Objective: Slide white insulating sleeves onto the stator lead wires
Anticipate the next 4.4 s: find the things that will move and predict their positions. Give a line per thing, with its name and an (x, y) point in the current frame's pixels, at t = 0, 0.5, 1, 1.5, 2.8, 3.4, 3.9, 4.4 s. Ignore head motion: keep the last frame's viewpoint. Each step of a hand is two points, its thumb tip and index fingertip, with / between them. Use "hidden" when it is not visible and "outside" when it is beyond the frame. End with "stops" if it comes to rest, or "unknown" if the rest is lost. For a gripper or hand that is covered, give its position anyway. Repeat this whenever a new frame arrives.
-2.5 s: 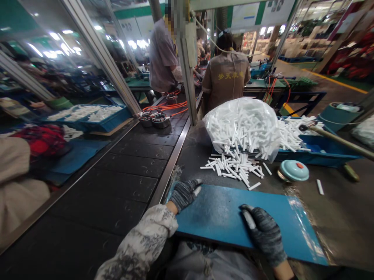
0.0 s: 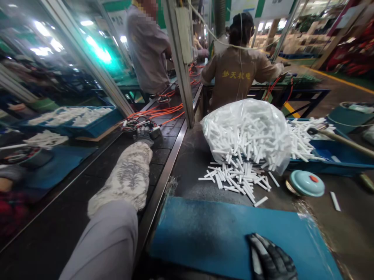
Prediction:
handful of white sleeves: (257, 261) (259, 264) (262, 267) (248, 237) (265, 248) (234, 228) (223, 233) (241, 232)
small bunch of white sleeves: hidden hidden (164, 233) (200, 213) (224, 229) (202, 232) (201, 228) hidden
right hand: (258, 249)/(252, 236) (259, 256)/(254, 242) (257, 257)/(253, 240) (240, 226)/(229, 207) (257, 237)/(242, 214) (223, 234)/(218, 226) (215, 234)/(214, 225) (226, 231)/(225, 224)

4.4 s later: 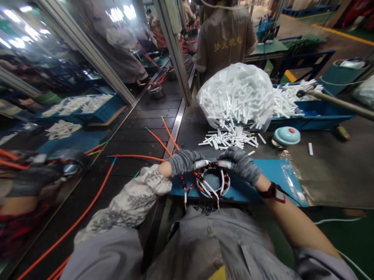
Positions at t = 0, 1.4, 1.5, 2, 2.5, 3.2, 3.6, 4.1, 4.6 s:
stator with orange lead wires: (212, 180) (204, 164) stops
handful of white sleeves: (225, 164) (240, 166) (243, 165) (216, 162) (226, 171) (240, 184) (231, 190) (227, 189) (280, 143)
small bunch of white sleeves: hidden (202, 167) (201, 168) (201, 168) (193, 188) (203, 184) (203, 187) (206, 188) (200, 157)
white insulating sleeve: hidden (231, 161) (233, 160) (206, 160) (220, 160) (223, 159) stops
white insulating sleeve: hidden hidden hidden hidden hidden (237, 176) (225, 184) (216, 182) (222, 189)
right hand: (214, 163)/(214, 163) (233, 162)/(233, 159) (233, 163)/(233, 159) (209, 162)/(204, 161) unknown

